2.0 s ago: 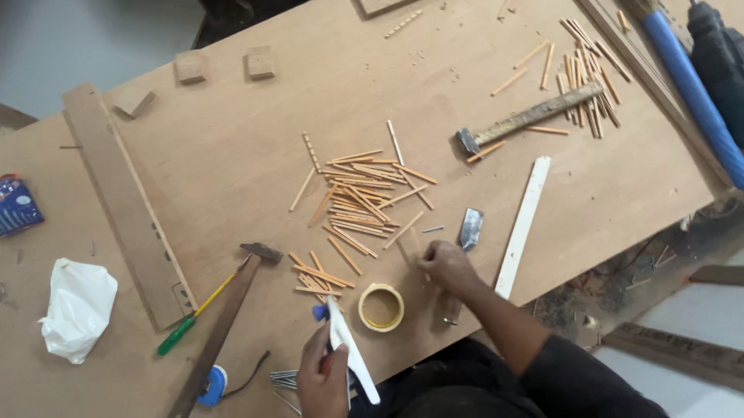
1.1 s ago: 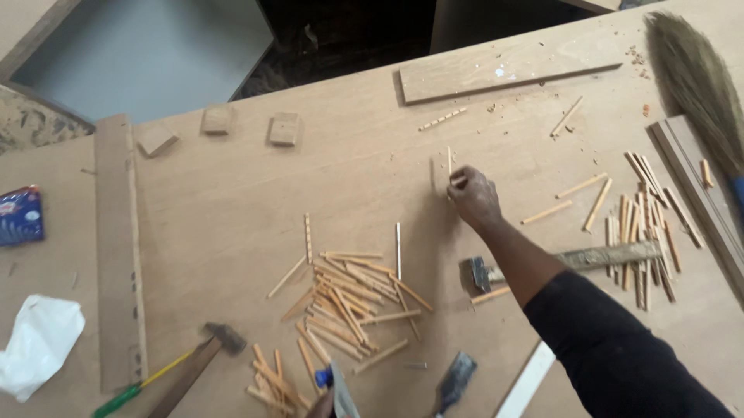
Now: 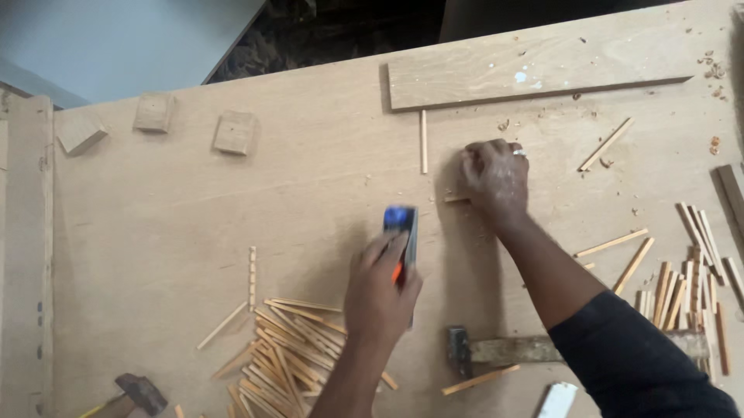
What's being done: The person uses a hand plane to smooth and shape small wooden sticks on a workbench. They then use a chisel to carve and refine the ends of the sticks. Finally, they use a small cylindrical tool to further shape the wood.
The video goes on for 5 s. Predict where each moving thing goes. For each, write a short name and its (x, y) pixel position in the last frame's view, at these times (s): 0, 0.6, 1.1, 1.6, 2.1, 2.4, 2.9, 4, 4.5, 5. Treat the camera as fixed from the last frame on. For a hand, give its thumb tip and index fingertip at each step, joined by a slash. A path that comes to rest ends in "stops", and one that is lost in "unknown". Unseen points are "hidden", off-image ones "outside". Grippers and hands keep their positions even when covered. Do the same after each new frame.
small orange and black hand plane with blue knob: (400, 255) (416, 164) (399, 155) (369, 171) (373, 172) (372, 162) (360, 292) outside outside outside
thin wooden stick: (423, 142) (423, 142) (423, 142) (423, 142) (490, 182) (645, 270) (552, 393) outside outside outside
left hand: (412, 269)/(401, 234) (436, 177)/(422, 151) (410, 145)/(398, 126) (388, 182)/(376, 163) (392, 178)/(379, 159) (389, 176)/(376, 157) (361, 283)/(349, 280) outside outside outside
right hand: (461, 152)/(468, 146) (458, 166)/(461, 148) (460, 162)/(462, 149) (428, 156)/(444, 147) (499, 211)/(493, 196) (628, 303)/(612, 294) outside/(550, 413) outside outside outside

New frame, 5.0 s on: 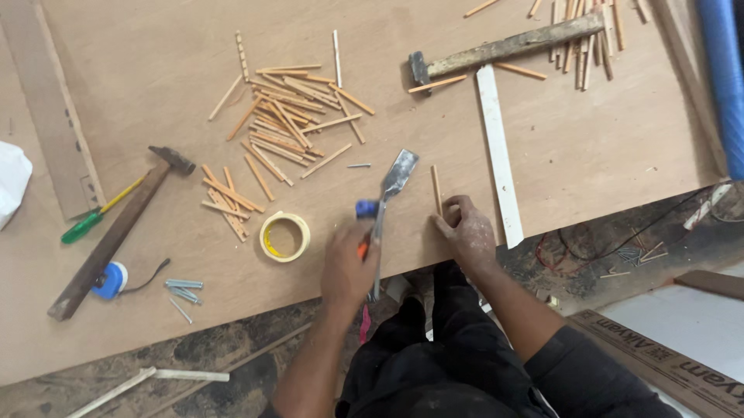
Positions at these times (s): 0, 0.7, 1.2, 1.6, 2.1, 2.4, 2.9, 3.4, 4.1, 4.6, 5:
small orange and black hand plane with blue knob: (370, 244) (321, 193) (325, 191) (340, 183) (344, 181) (347, 180) (344, 180) (340, 190) (343, 180) stops
thin wooden stick: (437, 192) (434, 191) (437, 153) (429, 111) (418, 95) (417, 91) (417, 91) (402, 103) (405, 102) stops
left hand: (376, 243)/(372, 222) (333, 204)/(334, 182) (338, 200)/(327, 177) (354, 195)/(338, 173) (363, 190)/(343, 170) stops
right hand: (433, 219)/(447, 207) (441, 215)/(450, 208) (452, 174)/(458, 167) (439, 133)/(446, 131) (426, 119)/(432, 117) (425, 116)/(435, 116) (435, 132)/(434, 108) (419, 119)/(428, 113) stops

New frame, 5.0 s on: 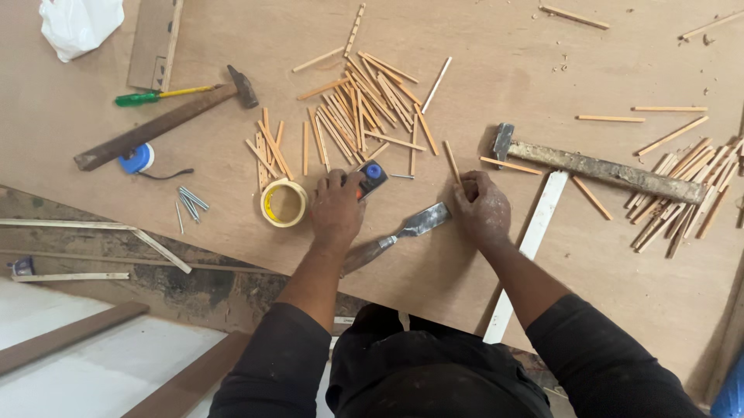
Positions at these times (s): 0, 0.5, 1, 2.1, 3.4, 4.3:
small orange and black hand plane with blue knob: (355, 192) (358, 192) (363, 195) (368, 193) (370, 187) (368, 168)
thin wooden stick: (452, 164) (459, 161) (463, 162) (469, 159) (474, 160) (471, 148)
left hand: (364, 205)/(362, 179) (365, 208)/(361, 181) (360, 205)/(357, 179) (365, 202)/(359, 182) (366, 196)/(360, 173) (349, 191)/(347, 162)
right hand: (457, 189)/(466, 181) (461, 185)/(471, 181) (458, 182)/(470, 186) (465, 182)/(476, 189) (465, 182)/(476, 191) (460, 172)/(475, 178)

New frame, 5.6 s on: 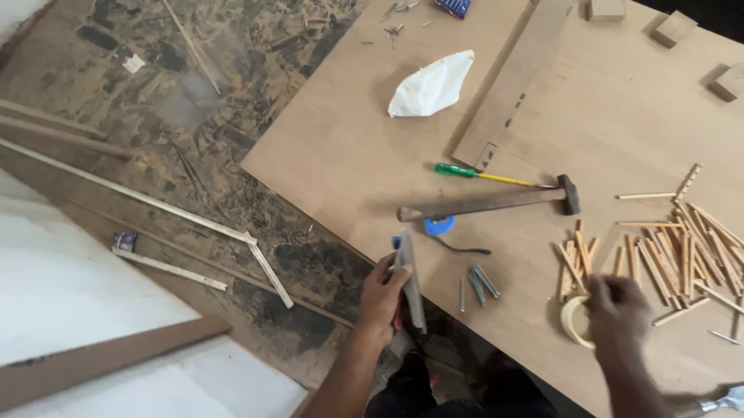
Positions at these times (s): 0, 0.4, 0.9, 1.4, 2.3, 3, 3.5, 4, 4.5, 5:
small orange and black hand plane with blue knob: (407, 284) (321, 234) (310, 137) (315, 41) stops
thin wooden stick: hidden (415, 156) (353, 79) (396, 54) (402, 61) (388, 52) (392, 77) (384, 63) (377, 50) (390, 42)
blue printed packet: (453, 6) (453, 6) (453, 6) (453, 6) (453, 6) (453, 6) outside outside outside outside
crumpled white plastic bag: (431, 86) (431, 86) (431, 86) (431, 86) (431, 86) (427, 33) (429, 4) stops
left hand: (408, 265)/(406, 251) (315, 210)/(313, 197) (310, 125)/(308, 105) (326, 33)/(323, 13) outside outside/(466, 3) outside outside outside outside
right hand: (593, 280)/(599, 284) (399, 162)/(406, 168) (342, 73)/(350, 77) (372, 33)/(380, 30) (375, 32)/(385, 34) (372, 27)/(382, 28) (407, 54)/(418, 54) (423, 48)/(435, 48) (367, 30)/(377, 30) (372, 18)/(381, 19)

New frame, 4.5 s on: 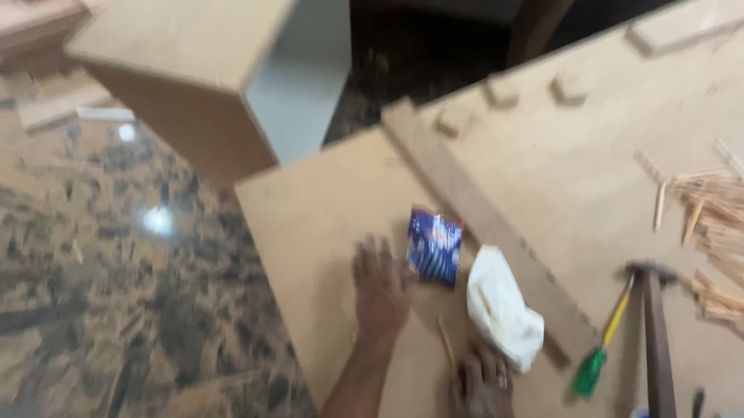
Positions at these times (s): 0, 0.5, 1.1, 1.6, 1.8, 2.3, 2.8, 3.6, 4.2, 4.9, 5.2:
thin wooden stick: (446, 345) (460, 326) (439, 317) (446, 289) (446, 289) (446, 289) (446, 289) (446, 289) (486, 334) hidden hidden
hammer with dark brown handle: (656, 346) (656, 346) (656, 346) (656, 346) (656, 346) outside outside (454, 335) (438, 375) (490, 371) (472, 372)
small metal nail: hidden hidden hidden (465, 368) (560, 404) outside outside hidden hidden outside outside
left hand: (416, 265)/(388, 237) (394, 301)/(383, 286) (386, 313)/(376, 305) (471, 373)/(449, 365) (535, 397)/(512, 389) outside/(716, 396) outside (449, 375)/(428, 343) (525, 377)/(508, 372) outside outside/(457, 408)
right hand: (456, 361)/(468, 346) (463, 352)/(474, 340) (450, 352)/(464, 339) (480, 385)/(476, 360) outside/(542, 405) outside outside (668, 417)/(684, 397) outside/(647, 405) (566, 365)/(582, 332) (562, 361)/(576, 333)

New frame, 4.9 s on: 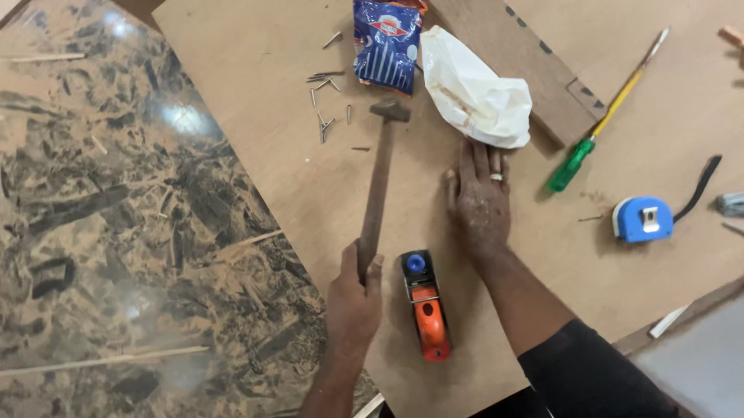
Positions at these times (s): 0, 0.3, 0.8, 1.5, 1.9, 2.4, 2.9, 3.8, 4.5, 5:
small orange and black hand plane with blue knob: (425, 305) (425, 305) (425, 305) (425, 305) (425, 305) (425, 305) (425, 305) (441, 310) (437, 295) (446, 249)
thin wooden stick: hidden hidden hidden hidden hidden (416, 159) (419, 155) (419, 178) (427, 195) (427, 195)
hammer with dark brown handle: (375, 197) (359, 203) (376, 181) (381, 184) (357, 174) (319, 167) (327, 166) (346, 226) stops
left hand: (376, 265)/(361, 250) (365, 251)/(349, 235) (367, 246)/(355, 236) (366, 233)/(350, 224) (351, 230)/(337, 222) (330, 202)/(305, 188) (336, 200)/(311, 190) (468, 323)/(433, 298) (461, 304)/(436, 279) (468, 253)/(452, 239)
right hand: (450, 176)/(466, 140) (451, 175)/(466, 144) (454, 171)/(472, 139) (453, 168)/(471, 138) (453, 167)/(469, 137) (428, 185)/(431, 181) (421, 186)/(428, 187) (418, 219)/(430, 168) (460, 232)/(460, 179) (467, 243)/(443, 211)

